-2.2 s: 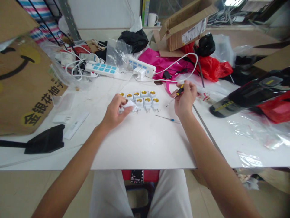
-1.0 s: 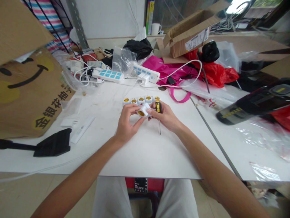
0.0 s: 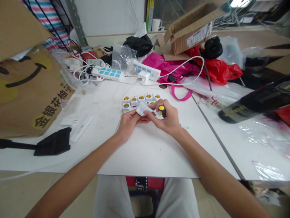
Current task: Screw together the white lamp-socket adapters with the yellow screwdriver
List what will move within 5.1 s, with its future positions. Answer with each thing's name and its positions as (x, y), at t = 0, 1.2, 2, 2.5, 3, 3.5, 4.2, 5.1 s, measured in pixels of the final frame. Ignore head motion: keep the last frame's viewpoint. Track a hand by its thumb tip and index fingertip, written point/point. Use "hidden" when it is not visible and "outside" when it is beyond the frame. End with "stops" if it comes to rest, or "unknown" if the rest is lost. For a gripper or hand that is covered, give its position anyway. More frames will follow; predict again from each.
yellow and black screwdriver: (162, 111) (164, 107) (160, 106) (158, 107) (160, 106) (158, 106) (159, 107) (156, 109)
white lamp-socket adapter: (143, 110) (145, 109) (144, 109) (145, 111) (148, 117) stops
gold threaded socket shell: hidden (143, 111) (142, 109) (142, 110) (142, 118) (134, 111) (139, 111) (143, 109)
left hand: (145, 111)/(147, 112) (148, 118)/(144, 112) (146, 116)/(147, 114) (146, 115)/(144, 117) (147, 118)/(143, 120) (136, 118)/(133, 115) (146, 113)/(142, 114) (147, 116)/(144, 109)
right hand: (146, 112)/(156, 112) (151, 105)/(160, 106) (149, 106)/(157, 105) (149, 107)/(155, 106) (151, 106)/(158, 105) (154, 107)/(154, 105) (150, 106)/(156, 105) (144, 113)/(147, 109)

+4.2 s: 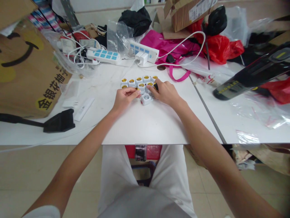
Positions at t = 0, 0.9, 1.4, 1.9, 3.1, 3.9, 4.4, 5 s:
gold threaded socket shell: (136, 90) (141, 88) (142, 88) (142, 87) (141, 89) (141, 90) (142, 89) (143, 88)
left hand: (143, 91)/(140, 93) (144, 94)/(141, 88) (144, 91)/(142, 86) (143, 89)/(142, 86) (145, 92)/(141, 88) (144, 92)/(142, 90) (144, 92)/(142, 90) (143, 92)/(143, 87)
right hand: (148, 87)/(154, 86) (142, 91)/(144, 88) (144, 90)/(145, 87) (142, 91)/(148, 88) (141, 93)/(147, 90) (140, 94)/(147, 92) (142, 93)/(148, 91) (144, 91)/(149, 90)

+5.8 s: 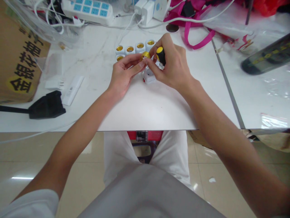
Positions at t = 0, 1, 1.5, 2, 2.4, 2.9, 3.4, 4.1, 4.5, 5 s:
yellow and black screwdriver: (161, 56) (158, 57) (158, 59) (149, 68) (149, 69) (158, 60) (158, 59) (157, 60) (159, 57) (158, 61)
white lamp-socket adapter: (149, 76) (149, 76) (149, 76) (149, 76) (150, 76) (154, 70) (153, 70) (152, 70) (151, 63) (147, 58)
gold threaded socket shell: (146, 55) (148, 64) (141, 58) (139, 75) (140, 79) (136, 81) (138, 79) (138, 79) (138, 79) (137, 82)
left hand: (146, 64)/(142, 56) (151, 68)/(140, 70) (142, 54)/(133, 63) (145, 69)/(135, 71) (136, 78)/(135, 79) (135, 79)/(132, 80) (142, 83)/(140, 82) (142, 83)/(138, 84) (142, 83)/(138, 84) (149, 72)/(141, 60)
right hand: (142, 63)/(154, 57) (148, 67)/(153, 59) (142, 68)/(149, 60) (140, 79)/(142, 70) (141, 84)/(143, 72) (149, 78)/(151, 63) (148, 77)/(150, 62) (147, 79)/(150, 63) (147, 73)/(150, 59) (147, 67)/(145, 63)

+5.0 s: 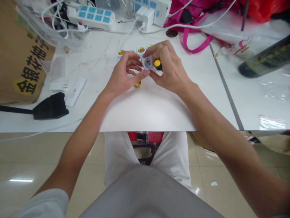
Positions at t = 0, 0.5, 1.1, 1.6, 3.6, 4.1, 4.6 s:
yellow and black screwdriver: (158, 65) (169, 58) (183, 44) (173, 62) hidden (191, 19) (167, 49)
white lamp-socket adapter: (149, 62) (143, 53) (153, 47) (151, 45) (141, 49) (138, 50) (152, 52)
left hand: (150, 75)/(142, 64) (146, 59)/(143, 53) (147, 53)/(148, 44) (139, 55)/(154, 34) (135, 43)/(149, 32) (130, 43)/(138, 35) (142, 41)/(155, 32)
right hand: (148, 70)/(146, 67) (146, 66)/(159, 56) (158, 45)/(179, 41) (160, 55)/(159, 60) unknown

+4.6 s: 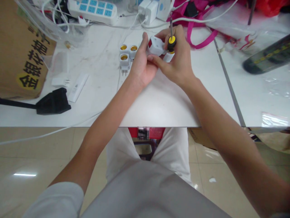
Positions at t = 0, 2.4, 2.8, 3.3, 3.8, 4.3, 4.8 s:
yellow and black screwdriver: (172, 42) (189, 34) (189, 35) (189, 46) (169, 60) (183, 45) (177, 49)
white lamp-socket adapter: (156, 45) (164, 32) (168, 28) (172, 27) (154, 48) (162, 36) (155, 46)
right hand: (146, 62)/(164, 49) (166, 38)/(178, 45) (162, 42)/(175, 44) (163, 49)/(180, 50) (152, 68)/(159, 63) (152, 56)/(169, 53) (148, 63)/(168, 52)

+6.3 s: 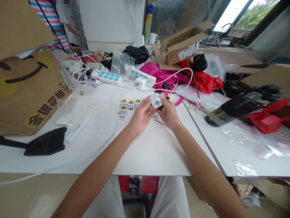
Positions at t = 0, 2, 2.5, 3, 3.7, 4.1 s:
yellow and black screwdriver: (161, 109) (157, 110) (156, 111) (158, 109) (154, 115) (161, 106)
white lamp-socket adapter: (156, 101) (150, 107) (150, 110) (149, 105) (146, 106) (151, 102)
right hand: (160, 95)/(158, 101) (151, 100)/(148, 106) (151, 102)/(149, 107) (152, 101)/(150, 106) (147, 109)/(147, 97) (151, 104)/(153, 97)

